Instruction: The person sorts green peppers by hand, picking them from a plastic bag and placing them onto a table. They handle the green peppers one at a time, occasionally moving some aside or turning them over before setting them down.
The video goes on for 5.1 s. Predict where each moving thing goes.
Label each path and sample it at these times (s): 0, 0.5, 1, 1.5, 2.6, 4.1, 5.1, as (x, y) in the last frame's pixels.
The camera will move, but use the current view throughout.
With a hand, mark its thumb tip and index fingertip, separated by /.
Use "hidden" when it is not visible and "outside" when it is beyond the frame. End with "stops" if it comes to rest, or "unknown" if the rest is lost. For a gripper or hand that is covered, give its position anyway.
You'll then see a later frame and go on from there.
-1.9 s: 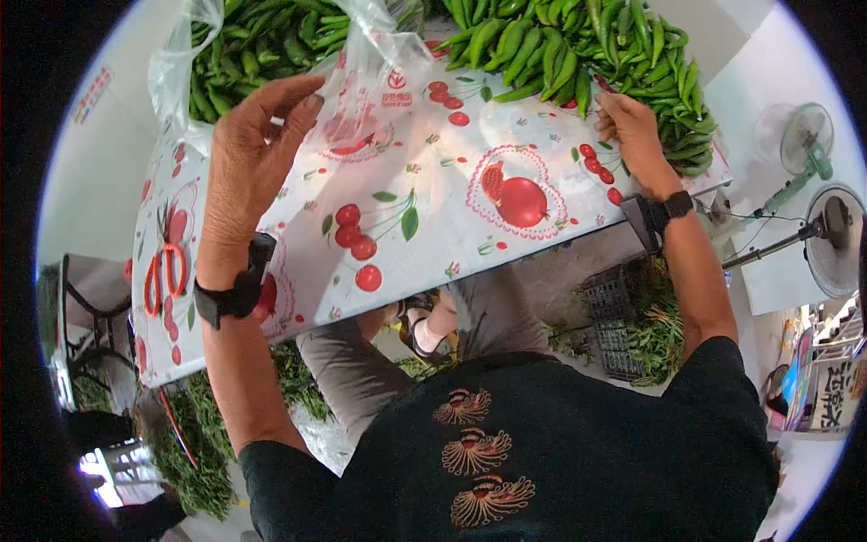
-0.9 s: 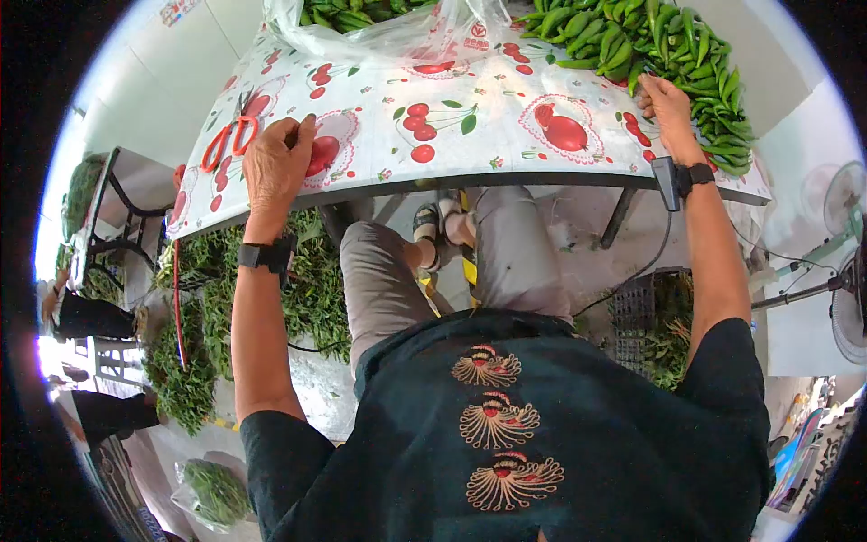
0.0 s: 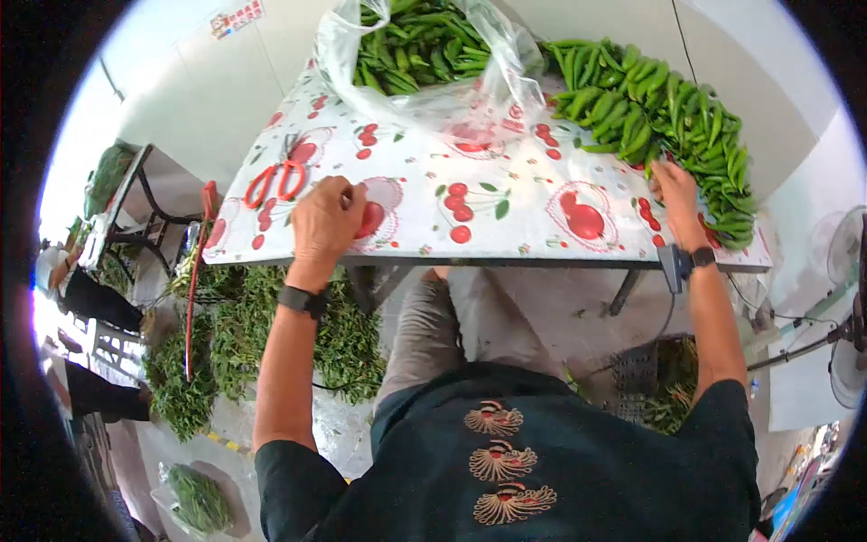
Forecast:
curved green pepper: hidden hidden hidden (448, 91) (431, 64) (475, 104) (486, 111)
left hand: (360, 188)/(347, 198) (435, 111)/(429, 111) (376, 106)/(376, 94) (449, 112)/(441, 105) (434, 65)/(440, 58) (399, 85)/(420, 73) (416, 95)/(428, 83)
right hand: (652, 164)/(648, 170) (514, 127)/(513, 129) (444, 190)/(435, 168) (442, 188)/(435, 169) (446, 137)/(439, 132) (470, 112)/(466, 122) (478, 104)/(468, 113)

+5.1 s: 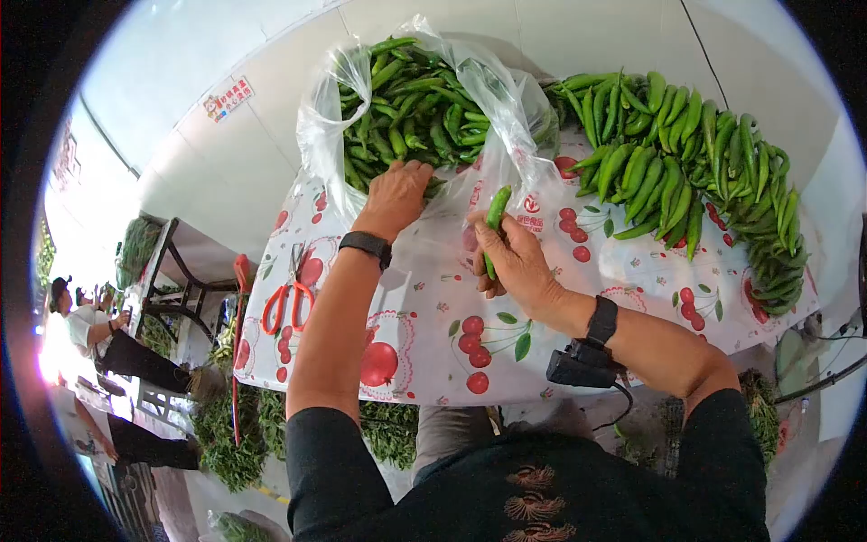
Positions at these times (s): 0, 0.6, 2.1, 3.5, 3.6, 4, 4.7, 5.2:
curved green pepper: (493, 228) (497, 229) (511, 223) (703, 218) (708, 226) (695, 227) (693, 236) (693, 236)
thick green pepper: hidden (382, 131) (481, 213) (486, 214) (486, 214) (487, 212) (504, 214) (605, 196)
long green pepper: hidden (401, 161) (464, 258) (458, 251) (458, 251) (458, 254) (480, 264) (469, 248)
left hand: (417, 194)/(428, 177) (402, 129)/(396, 135) (476, 208)/(486, 206) (481, 218)/(486, 216) (482, 217)/(486, 216) (481, 217)/(488, 210) (503, 226)/(510, 213) (489, 204)/(500, 201)
right hand: (481, 224)/(472, 229) (483, 225)/(476, 233) (498, 213)/(493, 186) (703, 204)/(708, 185) (710, 213)/(716, 199) (701, 213)/(704, 201) (527, 256)/(543, 247) (602, 235)/(614, 222)

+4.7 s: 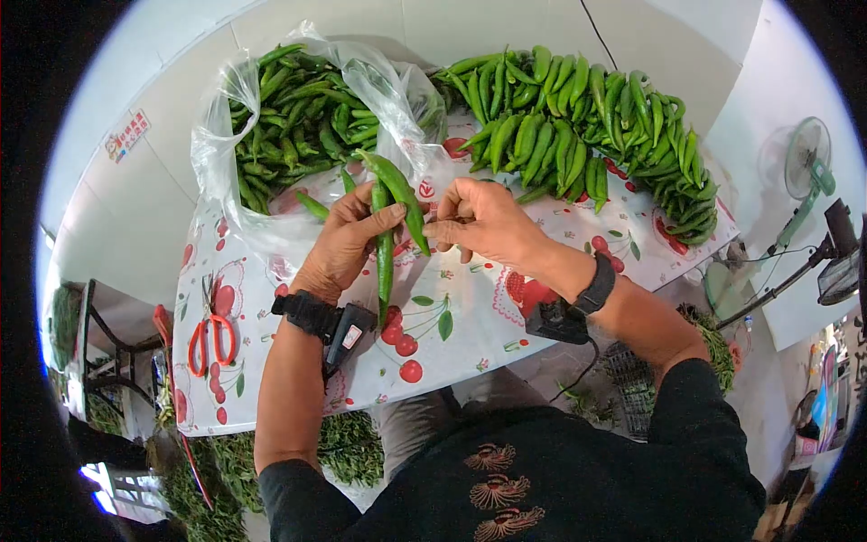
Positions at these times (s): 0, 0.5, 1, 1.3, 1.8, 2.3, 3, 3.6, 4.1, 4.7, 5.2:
thick green pepper: (400, 194) (498, 158) (599, 163) (587, 171) (586, 175) (586, 175) (586, 175) hidden hidden hidden hidden
long green pepper: (385, 251) (371, 237) (369, 236) (367, 236) (367, 189) (377, 185) (377, 196) (381, 197) (383, 192) (383, 196) (440, 139)
green pepper: (314, 207) (314, 207) (314, 207) (314, 207) (314, 207) (314, 207) (313, 193) (243, 186) (312, 189) (323, 202) (326, 218)
left hand: (401, 207)/(406, 195) (384, 189)/(395, 186) (364, 181)/(388, 189) (360, 176)/(388, 185) (321, 147)/(356, 149) (315, 203)/(329, 186) (313, 186)/(321, 177) (230, 176)/(276, 140) (286, 187)/(309, 176) (296, 191)/(315, 185) (315, 195)/(335, 196)
right hand: (430, 232)/(444, 221) (501, 197)/(511, 184) (596, 172)/(605, 165) (590, 171)/(596, 167) (390, 200)/(412, 187) (387, 206)/(373, 188) (390, 223)/(382, 206) (389, 222)/(383, 194) (391, 222)/(380, 193) (388, 225)/(384, 191) (446, 167)/(449, 125)

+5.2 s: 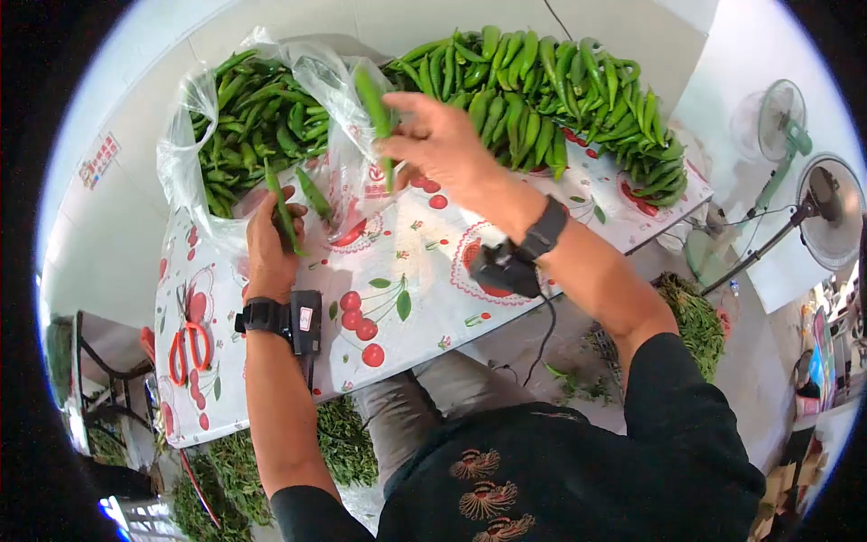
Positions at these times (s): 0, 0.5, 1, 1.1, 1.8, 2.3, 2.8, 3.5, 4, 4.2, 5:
long green pepper: (378, 119) (527, 117) (504, 125) (503, 126) (498, 129) hidden hidden hidden hidden hidden hidden
green pepper: (282, 213) (276, 218) (282, 214) (286, 215) (289, 211) (289, 202) (291, 209) (288, 181) (461, 109) (435, 123) hidden
left hand: (270, 192)/(291, 191) (272, 194)/(294, 193) (276, 192)/(299, 191) (278, 190)/(301, 190) (282, 187)/(308, 187) (294, 185)/(315, 173) (297, 187)/(316, 181) (295, 182)/(322, 187) (280, 181)/(307, 181) (272, 181)/(298, 179) (311, 208)/(315, 189)
right hand: (383, 144)/(388, 106) (526, 109)/(526, 92) (492, 120)/(497, 106) (490, 124)/(494, 109) (493, 120)/(493, 109) (352, 228)/(362, 213) (355, 245)/(347, 215) (373, 182)/(350, 166) (473, 96)/(472, 81) (462, 111)/(461, 102) (358, 163)/(348, 156)

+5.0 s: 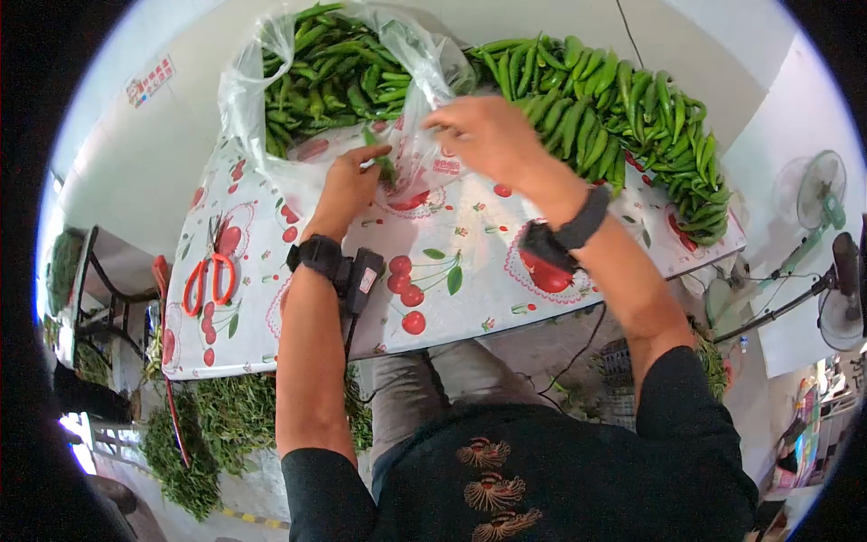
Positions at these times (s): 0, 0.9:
short green pepper: (381, 157) (412, 157)
right hand: (443, 132)/(433, 123) (431, 163)/(414, 139)

